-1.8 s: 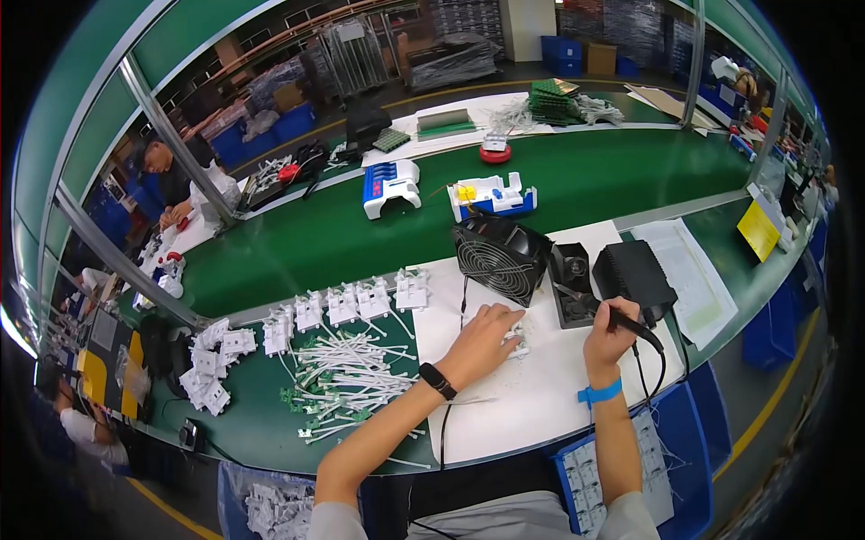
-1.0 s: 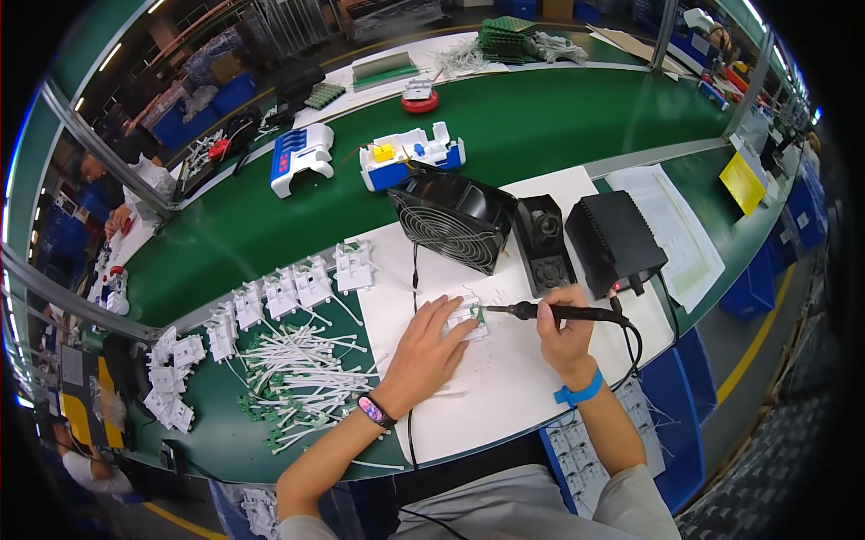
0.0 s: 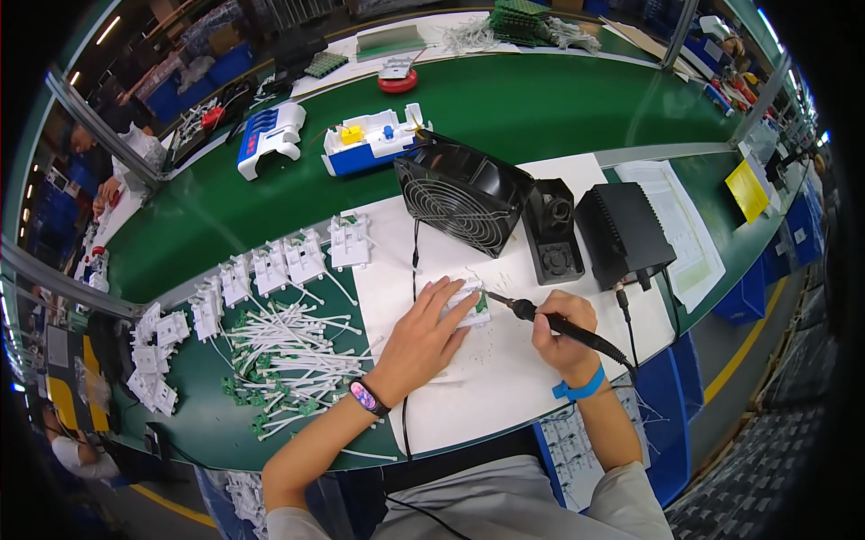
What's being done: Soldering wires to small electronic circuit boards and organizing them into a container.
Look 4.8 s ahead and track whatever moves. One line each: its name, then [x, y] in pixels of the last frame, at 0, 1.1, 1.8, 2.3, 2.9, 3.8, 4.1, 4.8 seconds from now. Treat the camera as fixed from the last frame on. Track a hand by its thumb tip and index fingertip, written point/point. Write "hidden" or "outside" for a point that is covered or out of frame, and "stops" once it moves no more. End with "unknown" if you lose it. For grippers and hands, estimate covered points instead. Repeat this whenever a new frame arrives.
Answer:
black soldering iron: [547, 320] [556, 310] [556, 317] [556, 316] [563, 310] [539, 311] [537, 313] [534, 321]
right hand: [528, 314]/[542, 308] [544, 304]/[553, 300] [548, 313]/[553, 308] [544, 311]/[553, 309] [561, 301]/[564, 301] [532, 307]/[539, 307] [529, 309]/[537, 307] [520, 315]/[531, 312]

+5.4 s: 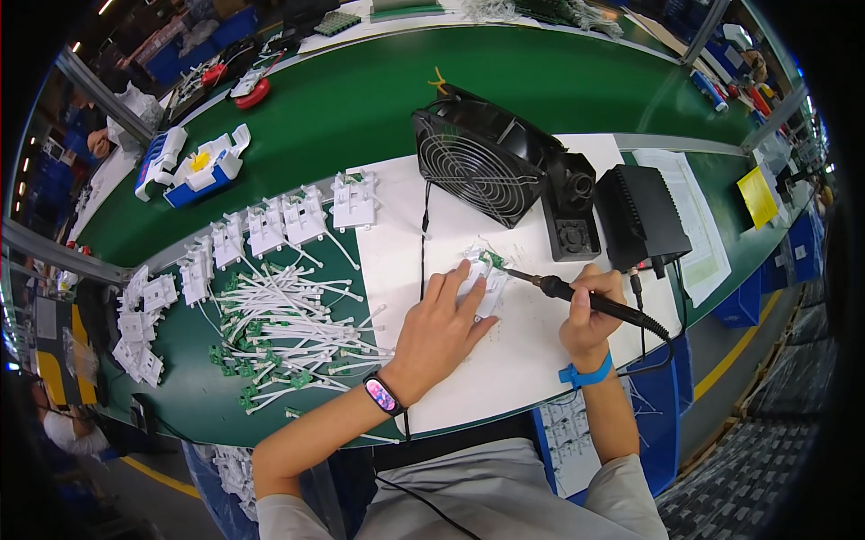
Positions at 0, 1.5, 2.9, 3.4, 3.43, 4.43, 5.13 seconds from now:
black soldering iron: [573, 293] [637, 207] [594, 190] stops
white plastic housing with wired green board: [484, 282] [485, 279] [224, 245] stops
white plastic housing: [146, 367] [146, 367] [146, 367] [137, 357] [137, 358] [136, 373] [317, 404]
white wire with small green circuit board: hidden hidden hidden hidden hidden [408, 328] [345, 380]
left hand: [488, 319]/[480, 282] [493, 319]/[482, 280] [238, 255]/[213, 242] [159, 347]/[126, 345] [159, 350]/[126, 349] [156, 352]/[133, 356] [290, 339]/[356, 364]
right hand: [571, 286]/[578, 285] [647, 196]/[643, 205] [584, 196]/[605, 171] [383, 437]/[376, 417] [369, 434]/[357, 414] [429, 310]/[413, 297] [347, 387]/[337, 375]

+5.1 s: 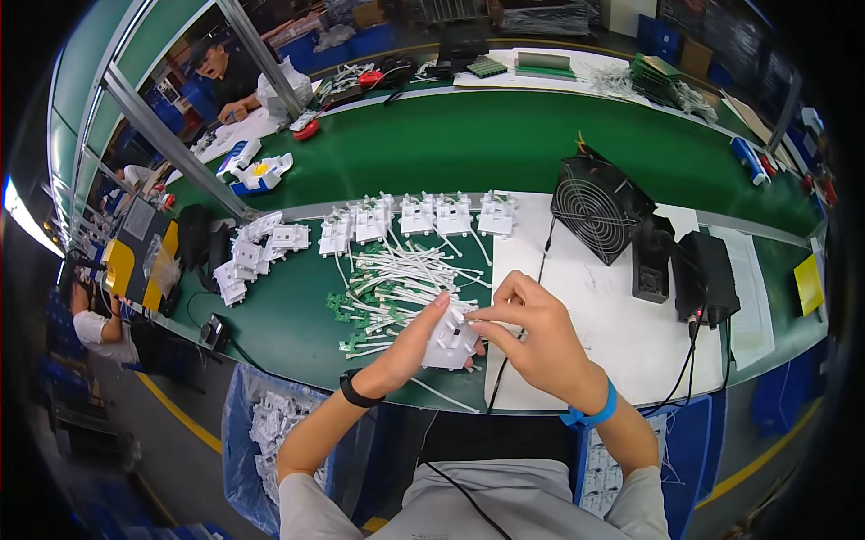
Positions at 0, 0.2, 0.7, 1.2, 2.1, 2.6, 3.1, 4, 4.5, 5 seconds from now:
black soldering iron: [672, 247] [672, 247] [672, 247] [672, 247] [672, 247] [671, 256] [697, 289] [639, 317] [631, 321] [630, 323]
white plastic housing: [450, 339] [468, 340] [485, 348] [490, 335] [538, 296] [570, 317] [584, 300] [569, 301] hidden hidden
white wire with small green circuit board: [481, 324] [491, 328] [508, 333] [518, 358] [544, 285] [581, 311] [591, 303] [577, 306] hidden hidden
left hand: [439, 290]/[479, 327] [458, 294]/[490, 331] [478, 303]/[502, 340] [502, 326]/[495, 317] [542, 292]/[535, 286] [580, 317]/[574, 303] [585, 306]/[582, 276] [543, 325]/[573, 308] unknown
right hand: [481, 329]/[476, 319] [494, 335]/[491, 330] [506, 326]/[508, 322] [513, 321]/[512, 325] [638, 275]/[643, 273] [663, 250]/[666, 245] [702, 283]/[703, 281] [633, 307]/[639, 308] [622, 315]/[628, 312] [616, 316]/[628, 312]

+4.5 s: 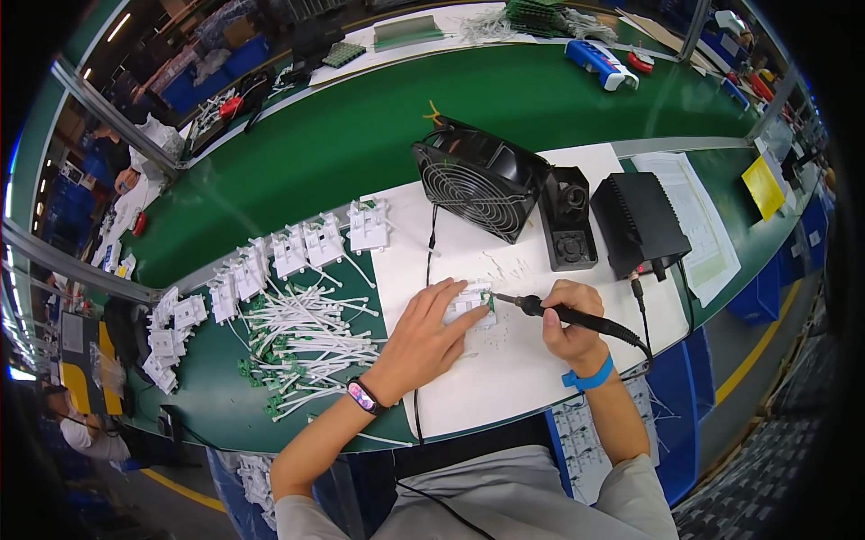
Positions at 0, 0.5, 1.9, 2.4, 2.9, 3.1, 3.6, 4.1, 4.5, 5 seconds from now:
black soldering iron: [554, 310] [553, 315] [556, 317] [556, 317] [561, 302] [557, 302] [545, 313] [539, 311] [534, 314] [547, 316]
white plastic housing: hidden hidden [458, 306] [459, 306] [466, 299] [476, 296] stops
white wire with small green circuit board: hidden hidden [473, 307] [474, 307] [480, 292] [487, 280] stops
right hand: [540, 308]/[548, 302] [533, 311]/[546, 303] [539, 319]/[546, 309] [539, 319]/[546, 308] [549, 299]/[555, 289] [545, 300]/[549, 290] [531, 305]/[540, 301] [525, 304]/[536, 301] [519, 309]/[530, 304] [536, 309]/[545, 305]

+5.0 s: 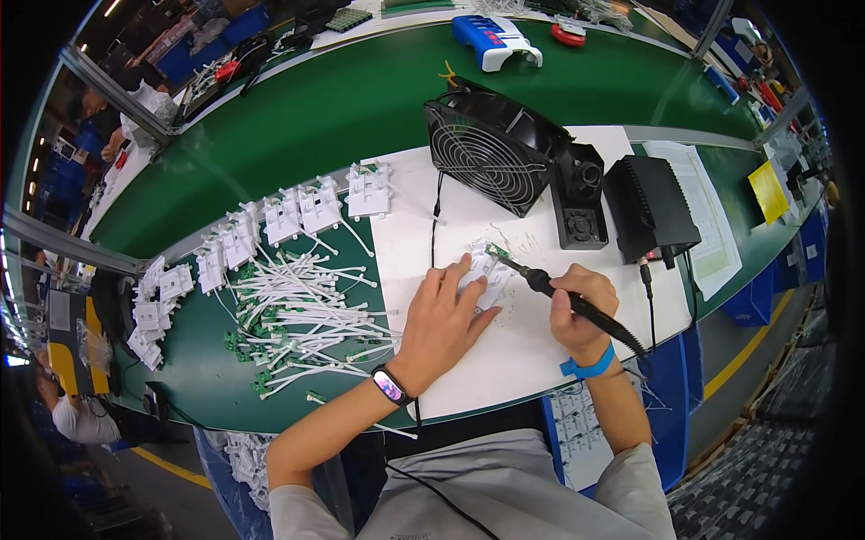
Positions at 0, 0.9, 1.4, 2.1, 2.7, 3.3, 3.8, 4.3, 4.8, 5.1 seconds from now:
black soldering iron: [561, 294] [573, 291] [571, 293] [645, 211] [609, 181] stops
white plastic housing: [487, 273] [486, 272] [485, 272] [489, 271] [495, 267] [167, 310] [196, 327] stops
white plastic housing: [174, 282] [174, 282] [174, 282] [174, 282] [174, 282] [174, 282] [174, 282] [163, 272] [191, 268] [239, 284]
white wire with small green circuit board: [497, 252] [499, 254] [499, 254] [499, 254] [508, 252] [198, 352] [218, 361] stops
white wire with small green circuit board: [383, 428] [383, 428] [383, 428] [383, 428] [383, 428] [383, 428] [383, 428] [336, 400] [337, 366] [363, 332]
left hand: [489, 310]/[479, 280] [488, 310]/[481, 279] [488, 310]/[481, 279] [487, 310]/[479, 281] [494, 303]/[485, 275] [188, 311]/[166, 308] [186, 291]/[157, 278] [174, 277]/[158, 258] [170, 258]/[198, 237] [226, 274]/[249, 242]
right hand: [548, 286]/[556, 283] [562, 282]/[569, 282] [559, 283]/[567, 282] [660, 208]/[654, 208] [593, 194]/[612, 173] [589, 254]/[584, 254] [562, 270]/[557, 272] [327, 408]/[321, 392] [319, 371]/[306, 356] [336, 326]/[336, 307]

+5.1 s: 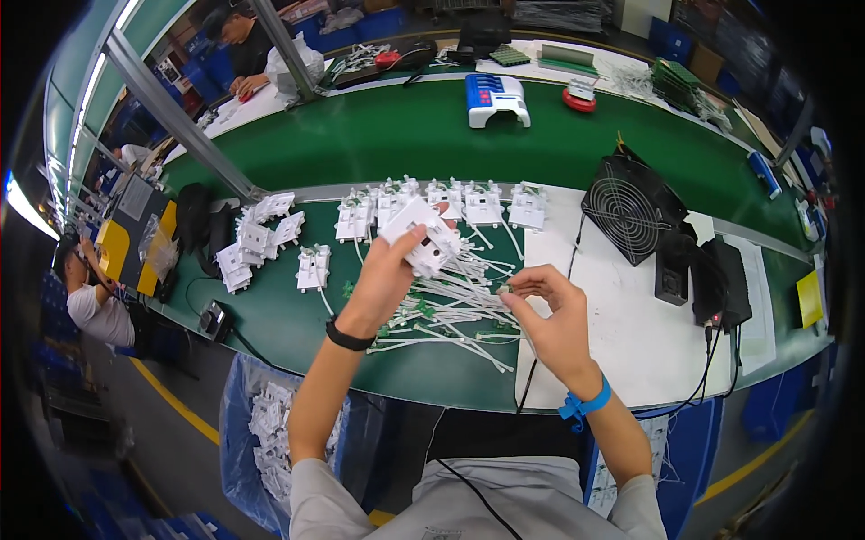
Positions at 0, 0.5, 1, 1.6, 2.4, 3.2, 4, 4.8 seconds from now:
white plastic housing: [420, 236] [512, 257] [529, 266] [523, 277] [522, 282] [528, 294] [551, 316] [611, 276]
white wire with small green circuit board: [518, 310] [555, 319] [554, 315] [542, 323] [536, 319] [542, 327] [561, 312] [594, 311]
left hand: [415, 222]/[434, 207] [508, 250]/[502, 216] [527, 265]/[511, 228] [521, 271]/[513, 243] [521, 277]/[514, 251] [526, 290]/[520, 262] [559, 306]/[557, 290] [618, 269]/[611, 268]
right hand: [504, 297]/[510, 281] [554, 280]/[561, 268] [566, 286]/[572, 272] [554, 296]/[559, 283] [550, 301]/[553, 293] [555, 303]/[552, 293] [578, 307]/[575, 291] [604, 314]/[605, 290]

